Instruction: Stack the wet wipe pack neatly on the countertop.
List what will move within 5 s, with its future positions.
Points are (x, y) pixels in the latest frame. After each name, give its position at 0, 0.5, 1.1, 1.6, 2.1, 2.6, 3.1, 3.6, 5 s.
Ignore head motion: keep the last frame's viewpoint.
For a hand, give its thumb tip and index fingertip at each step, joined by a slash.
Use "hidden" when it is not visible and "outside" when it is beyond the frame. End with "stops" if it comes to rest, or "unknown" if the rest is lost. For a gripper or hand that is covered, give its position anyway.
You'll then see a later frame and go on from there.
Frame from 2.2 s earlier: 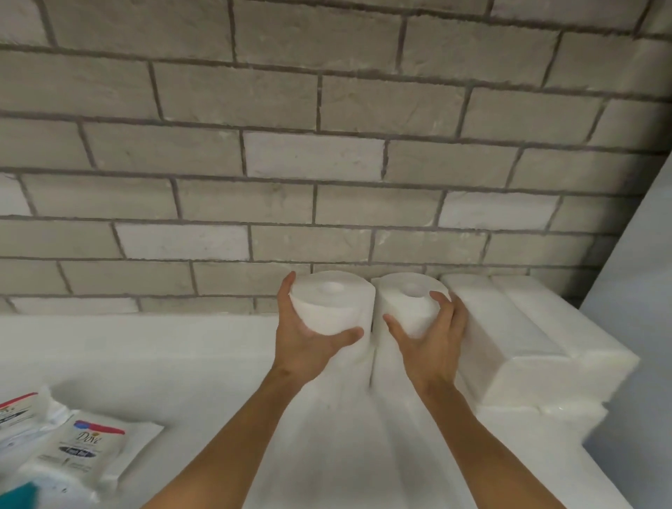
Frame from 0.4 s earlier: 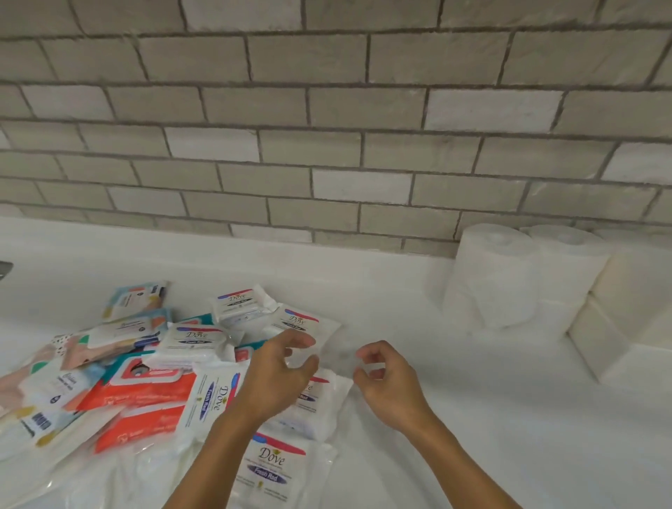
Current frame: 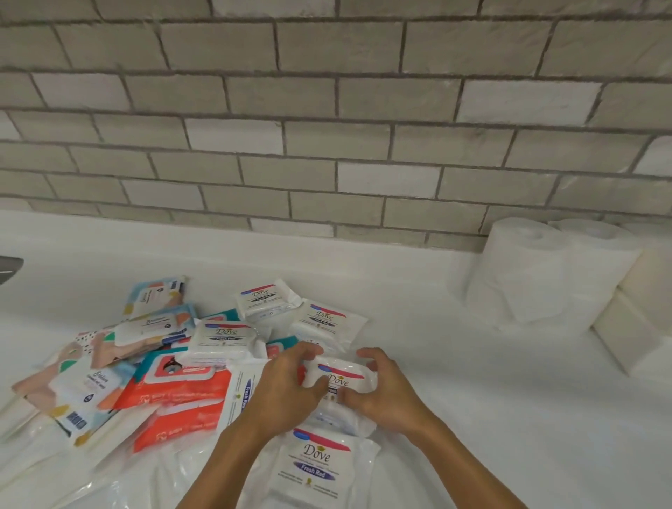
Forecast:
white Dove wipe pack: (340, 386) (338, 384) (310, 362) (291, 370) (294, 378) (297, 371) (335, 298) (375, 276) (386, 280)
white Dove wipe pack: (318, 467) (318, 467) (318, 467) (319, 465) (365, 443) (368, 420) (418, 327) (435, 292) (435, 284)
left hand: (330, 375)/(325, 344) (334, 377)/(322, 339) (311, 351)/(303, 334) (294, 354)/(282, 331) (297, 362)/(283, 336) (297, 357)/(281, 333) (323, 289)/(316, 280) (366, 270)/(349, 267) (370, 288)/(354, 260)
right hand: (335, 390)/(354, 348) (332, 418)/(345, 365) (318, 407)/(370, 334) outside/(326, 431) (368, 495)/(371, 416) (367, 424)/(396, 406) (428, 327)/(429, 329) (441, 290)/(445, 294) (431, 306)/(430, 294)

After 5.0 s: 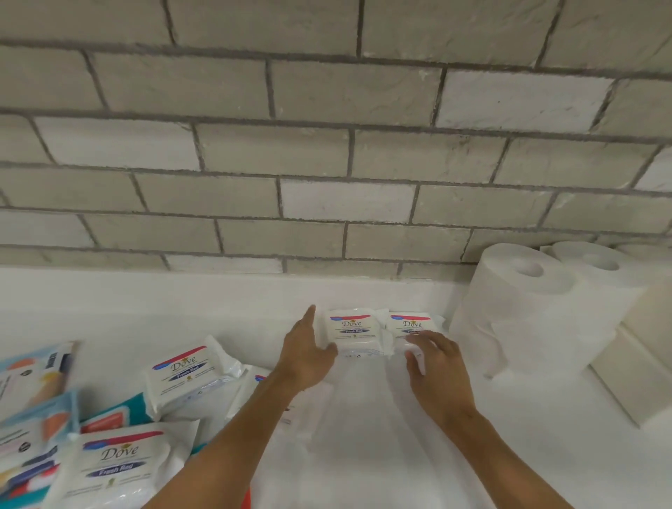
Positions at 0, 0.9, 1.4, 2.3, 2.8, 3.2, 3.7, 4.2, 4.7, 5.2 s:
white Dove wipe pack: (354, 332) (352, 345) stops
white Dove wipe pack: (414, 330) (417, 353) stops
white Dove wipe pack: (281, 401) (269, 412) (158, 468) (117, 459) (106, 501) outside outside outside (272, 441) (325, 346)
white Dove wipe pack: outside outside outside outside outside outside outside outside (391, 446) (428, 346)
left hand: (334, 342)/(311, 303) (178, 436)/(182, 412) (169, 439)/(183, 426) (106, 454)/(117, 426) (96, 486)/(116, 459) outside outside outside/(225, 481) (260, 428)/(266, 412) (312, 341)/(316, 332)
right hand: (411, 358)/(408, 341) (251, 452)/(284, 386) outside/(161, 407) outside/(215, 506) outside outside outside outside (400, 505)/(394, 468) (439, 361)/(430, 349)

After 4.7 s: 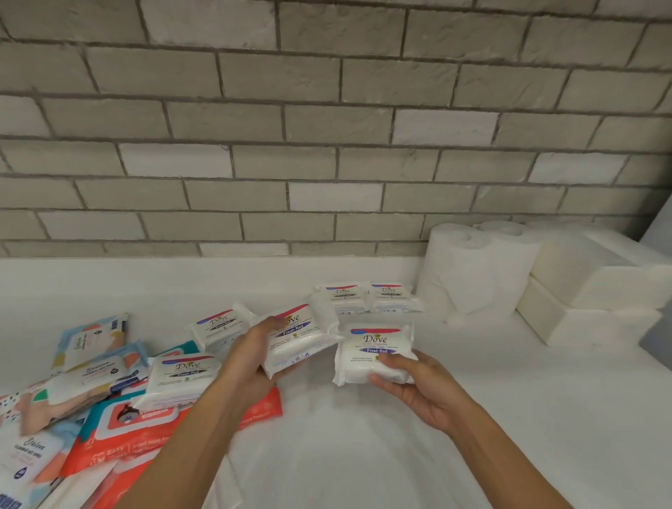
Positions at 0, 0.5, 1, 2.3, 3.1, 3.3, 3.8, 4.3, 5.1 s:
white Dove wipe pack: (298, 335) (326, 288) (335, 283) (346, 290) stops
white Dove wipe pack: (374, 353) (399, 293) (391, 286) (398, 287) stops
white Dove wipe pack: (182, 378) (182, 378) (182, 378) (182, 378) (182, 378) (182, 378) (182, 378) (190, 376) (181, 363)
left hand: (292, 323)/(293, 320) (318, 283)/(320, 280) (329, 272)/(328, 276) (342, 277)/(322, 280) (289, 322)/(285, 304) (248, 353)/(242, 336) (151, 391)/(144, 367) (162, 379)/(147, 364) (132, 362)/(108, 339)
right hand: (378, 359)/(375, 351) (403, 295)/(398, 291) (393, 282)/(393, 288) (401, 289)/(402, 294) (347, 325)/(340, 320) (315, 352)/(306, 348) (232, 370)/(225, 365) (193, 364)/(223, 356) (182, 355)/(200, 332)

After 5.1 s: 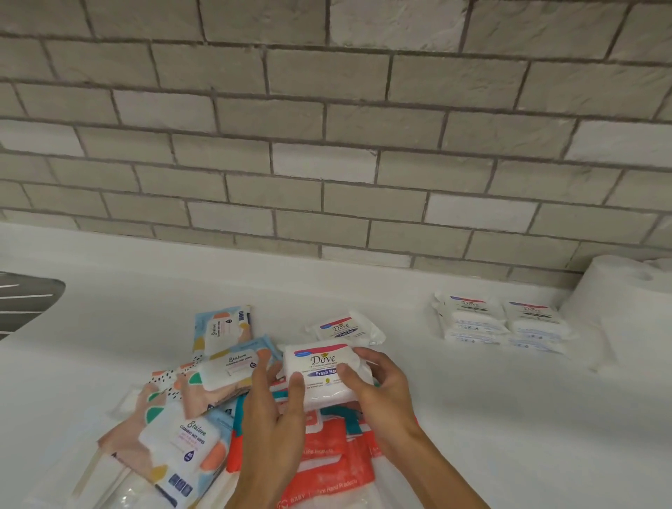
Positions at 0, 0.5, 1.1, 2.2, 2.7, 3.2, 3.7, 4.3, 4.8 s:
white Dove wipe pack: (326, 373) (299, 386) (282, 379) (283, 380) (327, 377) (419, 342) (463, 301) (475, 299) (480, 301)
white Dove wipe pack: (344, 330) (344, 330) (338, 335) (345, 351) (420, 386) (535, 340) (538, 307) stops
left hand: (299, 368)/(276, 341) (288, 369)/(271, 365) (266, 360)/(242, 358) (268, 361)/(246, 359) (318, 370)/(310, 357) (420, 345)/(407, 328) (463, 298)/(447, 288) (466, 284)/(437, 278) (472, 284)/(452, 285)
right hand: (337, 367)/(351, 345) (320, 364)/(321, 350) (332, 328)/(361, 310) (338, 351)/(359, 327) (407, 397)/(425, 376) (544, 350)/(539, 343) (544, 305)/(542, 313) (547, 312)/(542, 322) (551, 311)/(541, 316)

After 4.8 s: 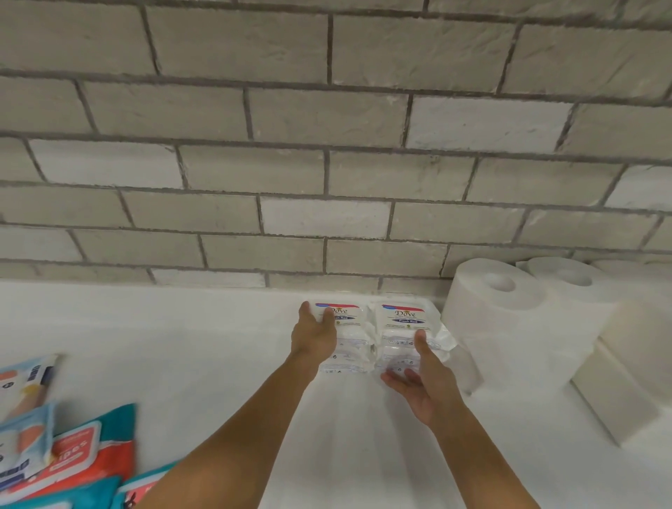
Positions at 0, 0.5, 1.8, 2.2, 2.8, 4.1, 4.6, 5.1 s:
orange and teal wipe pack: outside outside outside outside outside outside outside (64, 402)
orange and teal wipe pack: (145, 489) (145, 489) (145, 489) (145, 489) (145, 489) outside (189, 457) (236, 361)
left hand: (328, 305)/(315, 305) (301, 325)/(285, 310) outside outside outside outside outside (59, 384)/(64, 387)
right hand: (412, 333)/(408, 336) (389, 352)/(390, 352) outside outside outside outside/(158, 493) (176, 462)/(216, 432) (227, 362)/(249, 352)

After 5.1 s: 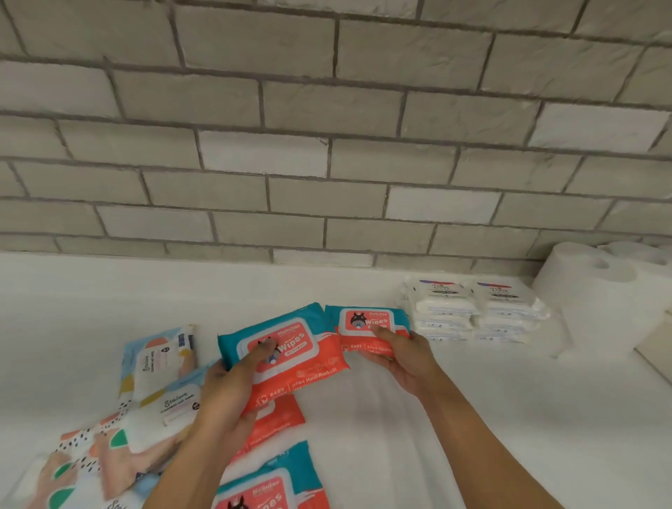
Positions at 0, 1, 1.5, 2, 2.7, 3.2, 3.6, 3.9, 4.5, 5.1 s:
orange and teal wipe pack: (284, 352) (365, 310) (374, 315) stops
orange and teal wipe pack: (273, 490) (273, 490) (273, 490) (273, 490) (276, 495) (289, 480) (322, 440) (282, 441) (204, 423) (198, 426)
orange and teal wipe pack: (271, 418) (271, 418) (271, 418) (271, 418) (271, 418) (271, 418) (271, 418) (271, 418) (260, 394) (266, 413)
left hand: (275, 338)/(266, 343) (355, 301)/(343, 302) (363, 307)/(342, 306) (342, 322)/(329, 309) (242, 483)/(251, 450) outside/(246, 494) outside/(246, 456) (234, 479)/(233, 447) (139, 445)/(126, 439) (129, 443)/(112, 439)
right hand: (369, 328)/(377, 321) (385, 335)/(382, 339) (388, 328)/(385, 334) (367, 344)/(368, 345) (259, 502)/(302, 438) (279, 460)/(286, 461) (319, 430)/(326, 409) (275, 432)/(285, 415) (237, 407)/(287, 374) (256, 421)/(283, 406)

